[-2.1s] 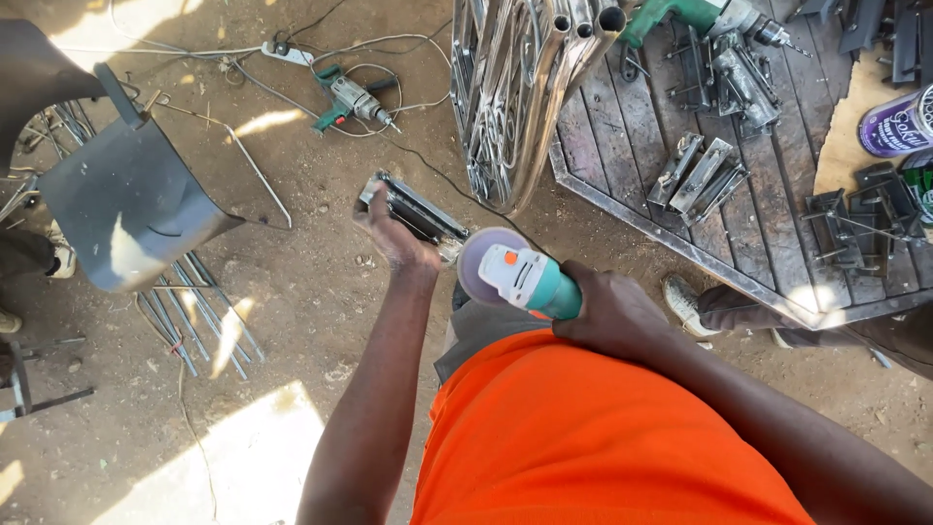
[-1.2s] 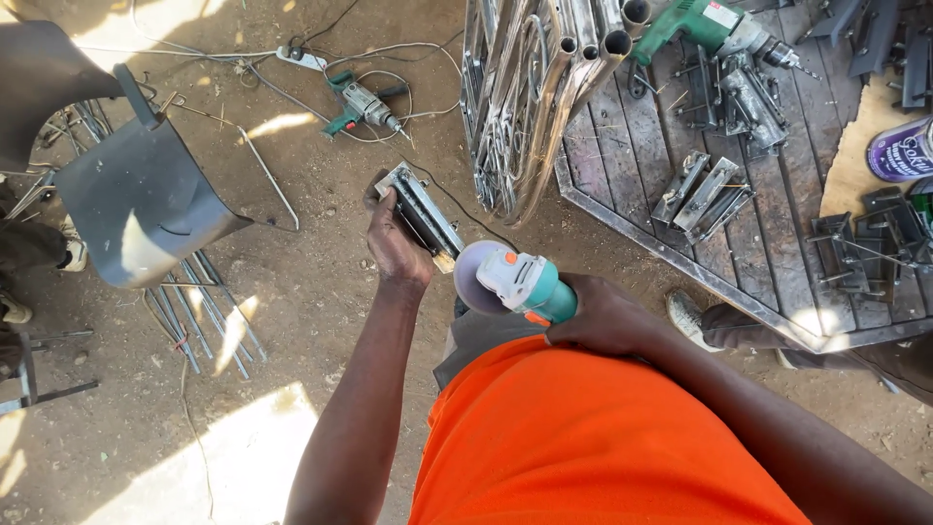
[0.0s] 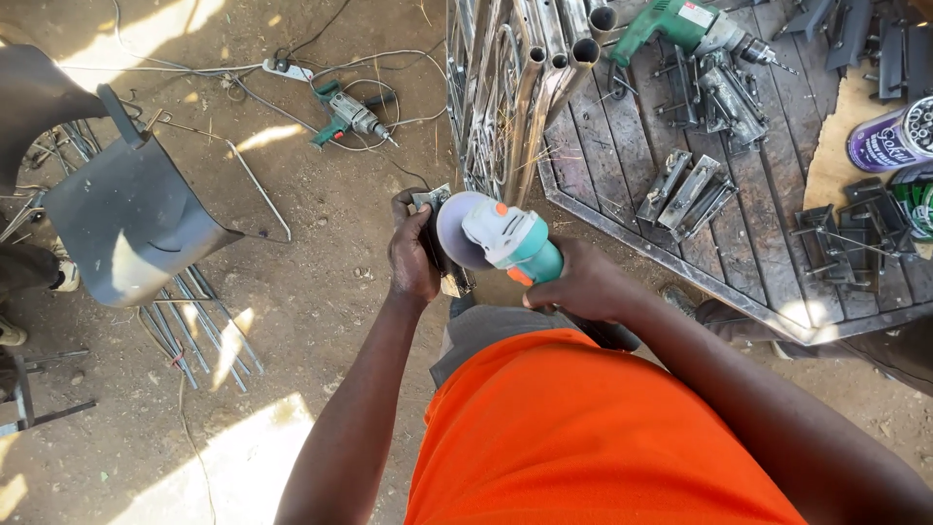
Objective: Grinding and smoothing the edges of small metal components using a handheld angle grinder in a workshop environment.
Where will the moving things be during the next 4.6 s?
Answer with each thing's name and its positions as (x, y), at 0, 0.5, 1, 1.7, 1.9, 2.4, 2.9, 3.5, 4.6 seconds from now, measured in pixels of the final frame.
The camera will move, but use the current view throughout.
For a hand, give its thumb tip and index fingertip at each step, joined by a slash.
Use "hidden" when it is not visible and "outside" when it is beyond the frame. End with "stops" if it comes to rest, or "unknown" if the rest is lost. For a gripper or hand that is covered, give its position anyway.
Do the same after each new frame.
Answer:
teal and white angle grinder: (513, 242) (523, 293) (534, 279) (588, 270) (633, 255) (698, 294) (715, 310) (703, 294) (636, 259)
small steel bracket with bolts: (440, 238) (412, 209) (425, 207) (463, 245) (507, 249) (636, 114) (651, 96) stops
small steel bracket with bolts: (665, 185) (665, 185) (665, 185) (665, 185) (665, 185) (665, 185) (649, 185) (613, 196) (536, 253)
left hand: (424, 209)/(418, 195) (371, 180)/(370, 179) (395, 186)/(395, 178) (462, 206)/(436, 202) (520, 216)/(497, 211) (651, 98)/(636, 82) (648, 181)/(647, 183) (593, 184)/(567, 160) (544, 241)/(547, 239)
right hand: (529, 304)/(528, 277) (556, 347)/(550, 303) (561, 340)/(555, 301) (596, 327)/(599, 299) (611, 314)/(621, 300) (650, 314)/(665, 316) (665, 322)/(677, 328) (658, 322)/(676, 319) (614, 310)/(645, 299)

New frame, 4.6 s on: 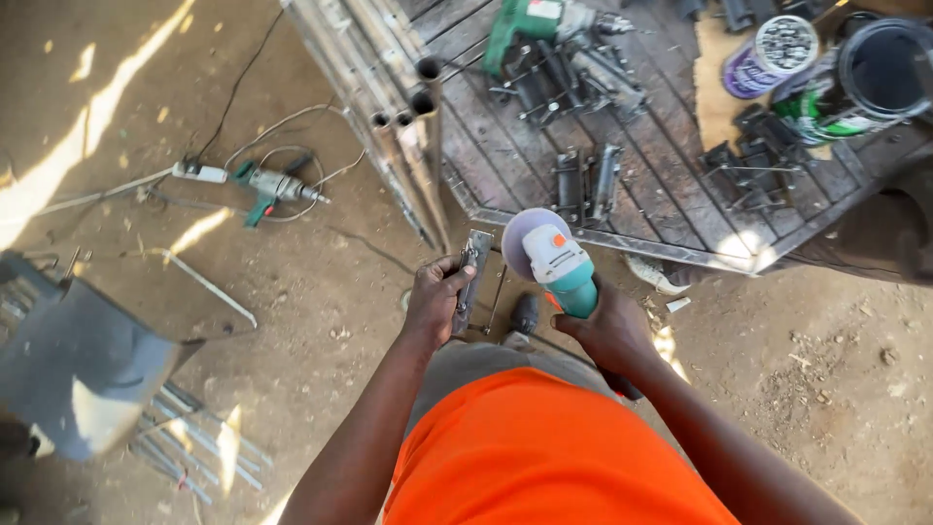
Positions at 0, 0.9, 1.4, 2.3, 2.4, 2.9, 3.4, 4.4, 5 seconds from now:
teal and white angle grinder: (557, 265) (397, 313) (377, 322) (361, 329) (360, 329) (358, 330) (363, 325) (359, 331) (356, 330)
small steel bracket with bolts: (472, 281) (374, 350) (353, 354) (315, 369) (316, 368) (319, 368) (324, 363) (330, 323) (324, 325)
left hand: (476, 268)/(478, 265) (369, 329)/(376, 328) (347, 337)/(355, 335) (321, 353)/(329, 351) (321, 353)/(329, 351) (324, 352)/(332, 350) (321, 349)/(331, 346) (279, 299)/(322, 303) (274, 300)/(312, 308)
right hand: (551, 322)/(579, 299) (413, 362)/(434, 329) (389, 372)/(413, 339) (376, 383)/(403, 345) (375, 383)/(401, 346) (372, 382)/(398, 344) (379, 377)/(403, 340) (379, 383)/(398, 342) (378, 382)/(396, 338)

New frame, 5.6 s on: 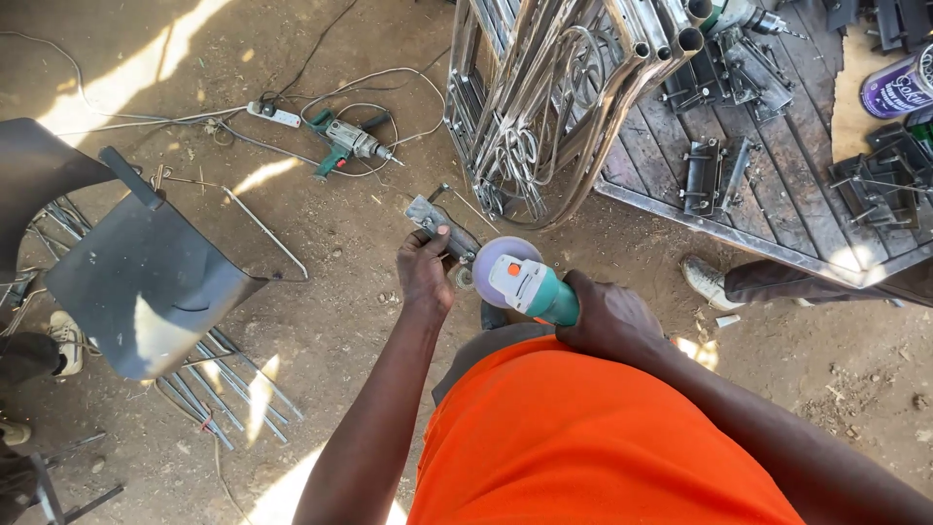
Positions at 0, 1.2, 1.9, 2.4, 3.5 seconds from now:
teal and white angle grinder: (528, 284) (528, 281) (524, 267) (555, 257) (573, 228)
small steel bracket with bolts: (445, 230) (440, 229) (457, 263) (455, 254) (476, 237)
left hand: (452, 228)/(441, 232) (421, 233)/(423, 218) (438, 249)/(450, 234) (412, 237)/(438, 221) (435, 206)/(462, 199)
right hand: (559, 335)/(567, 296) (554, 338)/(553, 295) (555, 324)/(550, 286) (569, 317)/(579, 267) (583, 291)/(592, 263)

